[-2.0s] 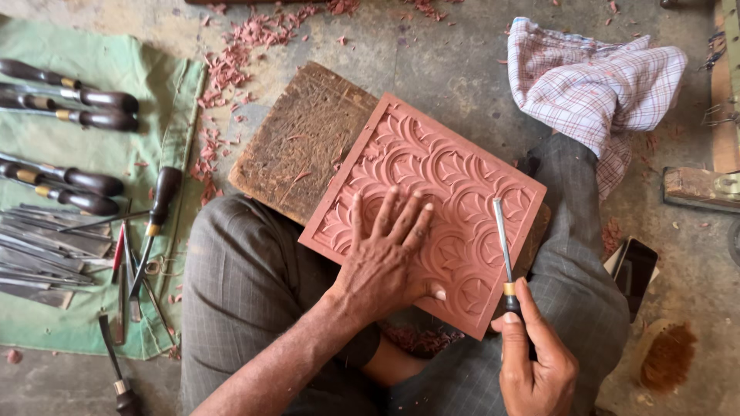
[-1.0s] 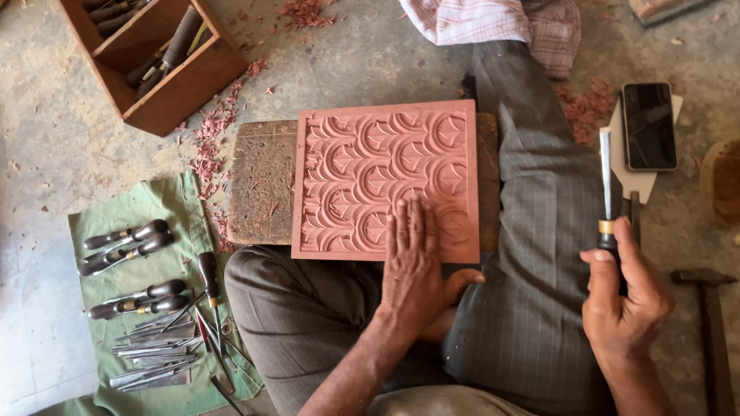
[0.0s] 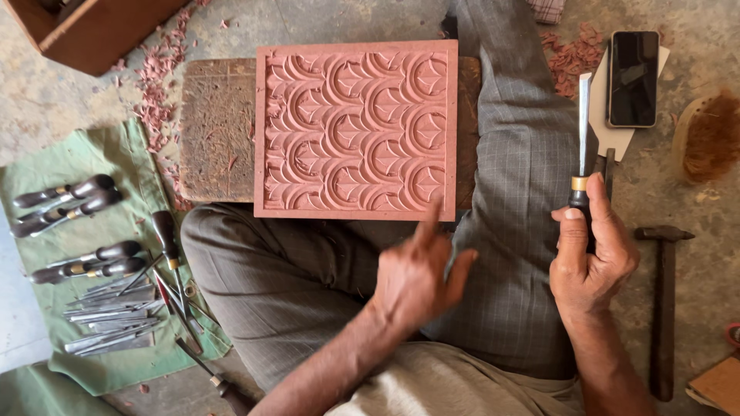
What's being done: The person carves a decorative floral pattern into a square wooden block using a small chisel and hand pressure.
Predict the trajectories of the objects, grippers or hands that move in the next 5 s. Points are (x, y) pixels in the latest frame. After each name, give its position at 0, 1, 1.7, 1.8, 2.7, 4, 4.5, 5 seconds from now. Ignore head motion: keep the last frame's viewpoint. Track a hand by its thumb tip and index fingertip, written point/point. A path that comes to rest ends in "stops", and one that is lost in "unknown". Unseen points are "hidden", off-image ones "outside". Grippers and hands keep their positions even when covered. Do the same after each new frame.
small chisel with dark handle and brass ferrule: (579, 183) (579, 172) (387, 161) (382, 156) (370, 140) (360, 136) (358, 142) (369, 140)
left hand: (468, 257)/(436, 263) (448, 264)/(418, 256) (345, 184)/(330, 164) (342, 181)/(330, 168) (322, 124)/(223, 126) (319, 119)/(224, 125) stops
right hand: (575, 210)/(594, 176) (574, 201)/(591, 168) (399, 179)/(391, 151) (391, 174)/(386, 145) (383, 152)/(370, 129) (373, 146)/(357, 124) (369, 152)/(356, 129) (381, 152)/(371, 127)

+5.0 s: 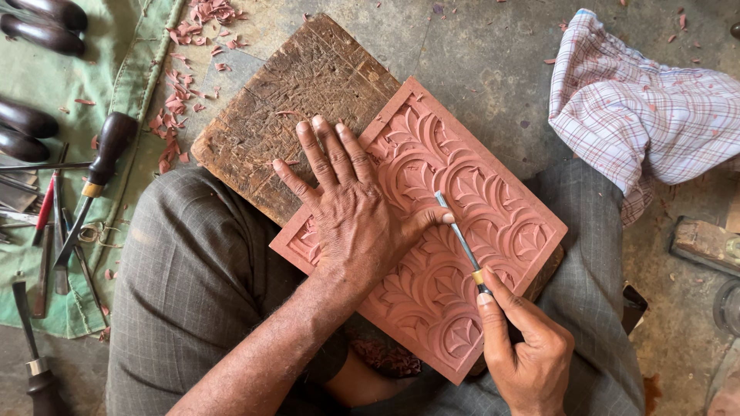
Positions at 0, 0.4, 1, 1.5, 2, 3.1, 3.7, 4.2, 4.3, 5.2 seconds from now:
small chisel with dark handle and brass ferrule: (479, 276) (476, 273) (471, 276) (469, 275) (479, 256) (464, 269) (493, 271) (454, 279) (454, 278) (452, 272)
left hand: (449, 218)/(338, 130) (448, 214)/(339, 129) (456, 226)/(346, 121) (455, 221)/(345, 120) (453, 213)/(345, 118) (454, 214)/(355, 115) (457, 229)/(353, 111) (454, 232)/(361, 114) stops
right hand: (484, 298)/(491, 268) (481, 295)/(487, 264) (476, 300)/(482, 269) (472, 298)/(480, 268) (483, 282)/(493, 253) (467, 292)/(473, 265) (493, 303)/(509, 267) (455, 304)/(460, 277) (454, 305)/(460, 277) (450, 297)/(459, 268)

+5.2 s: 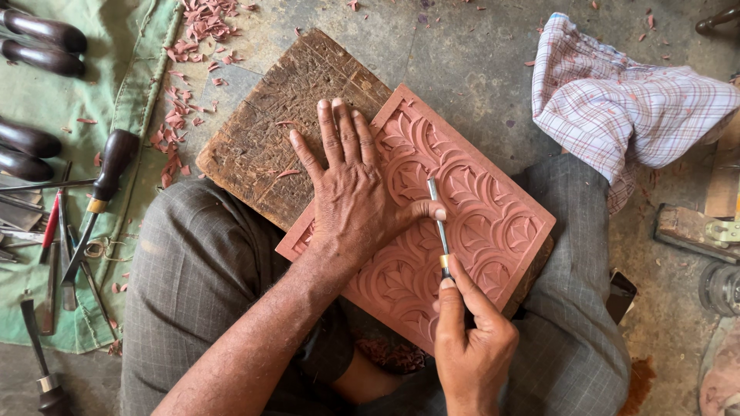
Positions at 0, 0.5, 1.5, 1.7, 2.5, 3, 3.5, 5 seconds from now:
small chisel with dark handle and brass ferrule: (446, 261) (445, 265) (434, 258) (432, 255) (432, 258) (436, 254) (445, 254) (448, 241)
left hand: (447, 215)/(354, 116) (443, 232)/(357, 111) (442, 218)/(358, 112) (442, 217)/(356, 113) (441, 223)/(358, 114) (442, 219)/(358, 115) (444, 216)/(357, 112) (447, 208)/(351, 105)
right hand: (445, 284)/(453, 257) (444, 291)/(454, 264) (432, 282)/(440, 256) (431, 280)/(438, 253) (432, 281)/(438, 253) (435, 281)/(441, 250) (445, 284)/(451, 251) (455, 263)/(455, 232)

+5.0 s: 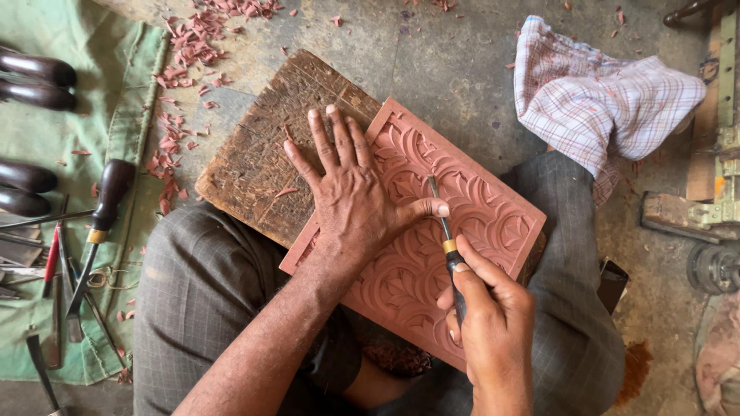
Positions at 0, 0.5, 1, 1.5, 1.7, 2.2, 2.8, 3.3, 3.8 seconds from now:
small chisel with dark handle and brass ferrule: (450, 246) (452, 246) (459, 243) (569, 297) (553, 363) (601, 413) (592, 405) outside outside
left hand: (446, 214)/(345, 118) (447, 213)/(343, 119) (449, 213)/(343, 119) (425, 176)/(355, 110) (430, 165)/(368, 110) outside (415, 376)/(399, 379) (421, 380)/(403, 377) (460, 369)/(433, 357)
right hand: (458, 267)/(455, 236) (463, 268)/(457, 238) (476, 266)/(468, 240) (578, 333)/(585, 295) (559, 393)/(564, 356) outside/(609, 412) outside/(600, 406) outside/(615, 414) outside/(610, 414)

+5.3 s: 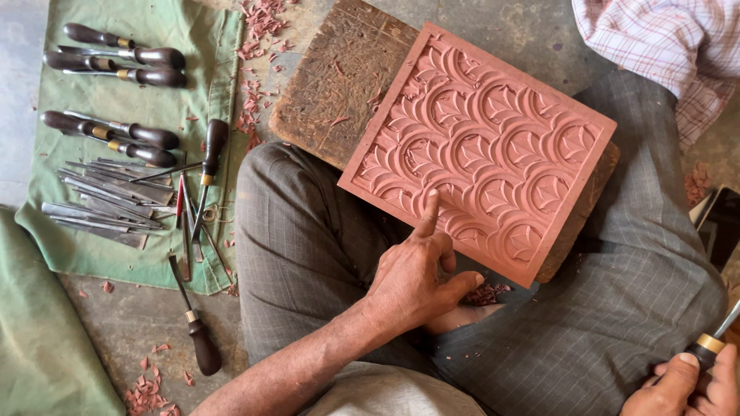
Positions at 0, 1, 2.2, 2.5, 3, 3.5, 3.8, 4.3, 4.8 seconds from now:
small chisel with dark handle and brass ferrule: (710, 343) (706, 348) (460, 281) (467, 292) (467, 297) (497, 305) (502, 305) (517, 287) (531, 274)
left hand: (471, 283)/(441, 272) (431, 265)/(402, 281) (413, 236)/(400, 228) (413, 235)/(405, 231) (417, 239)/(410, 233) (436, 257)/(406, 194) (442, 279)/(435, 260) (470, 235)/(348, 164) (475, 231)/(356, 166)
right hand: (689, 359)/(727, 352) (686, 360)/(727, 354) (463, 311)/(471, 280) (467, 321)/(475, 288) (468, 326)/(477, 293) (495, 332)/(506, 302) (500, 333)/(513, 302) (523, 311)/(525, 281) (541, 293)/(540, 263)

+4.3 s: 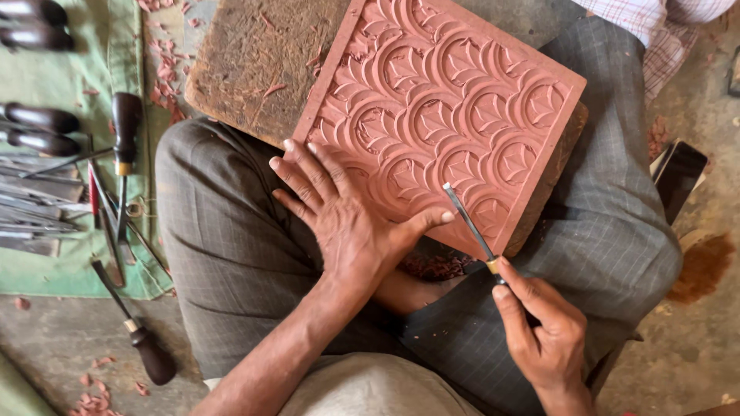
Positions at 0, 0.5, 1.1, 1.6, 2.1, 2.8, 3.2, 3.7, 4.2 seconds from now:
small chisel with dark handle and brass ferrule: (495, 266) (508, 251) (507, 247) (507, 248) (502, 252) (496, 252) (494, 256) (487, 254) (483, 255)
left hand: (446, 215)/(307, 141) (451, 209)/(316, 142) (452, 207)/(319, 141) (449, 202)/(318, 140) (454, 208)/(322, 138) (450, 204)/(323, 138) (449, 204)/(322, 138) (449, 199)/(321, 137) (447, 199)/(321, 136)
right hand: (501, 289)/(503, 260) (518, 270)/(518, 240) (516, 266)/(515, 236) (516, 269)/(516, 237) (512, 272)/(514, 241) (504, 269)/(506, 241) (503, 276)/(505, 246) (496, 272)/(498, 243) (491, 272)/(494, 245)

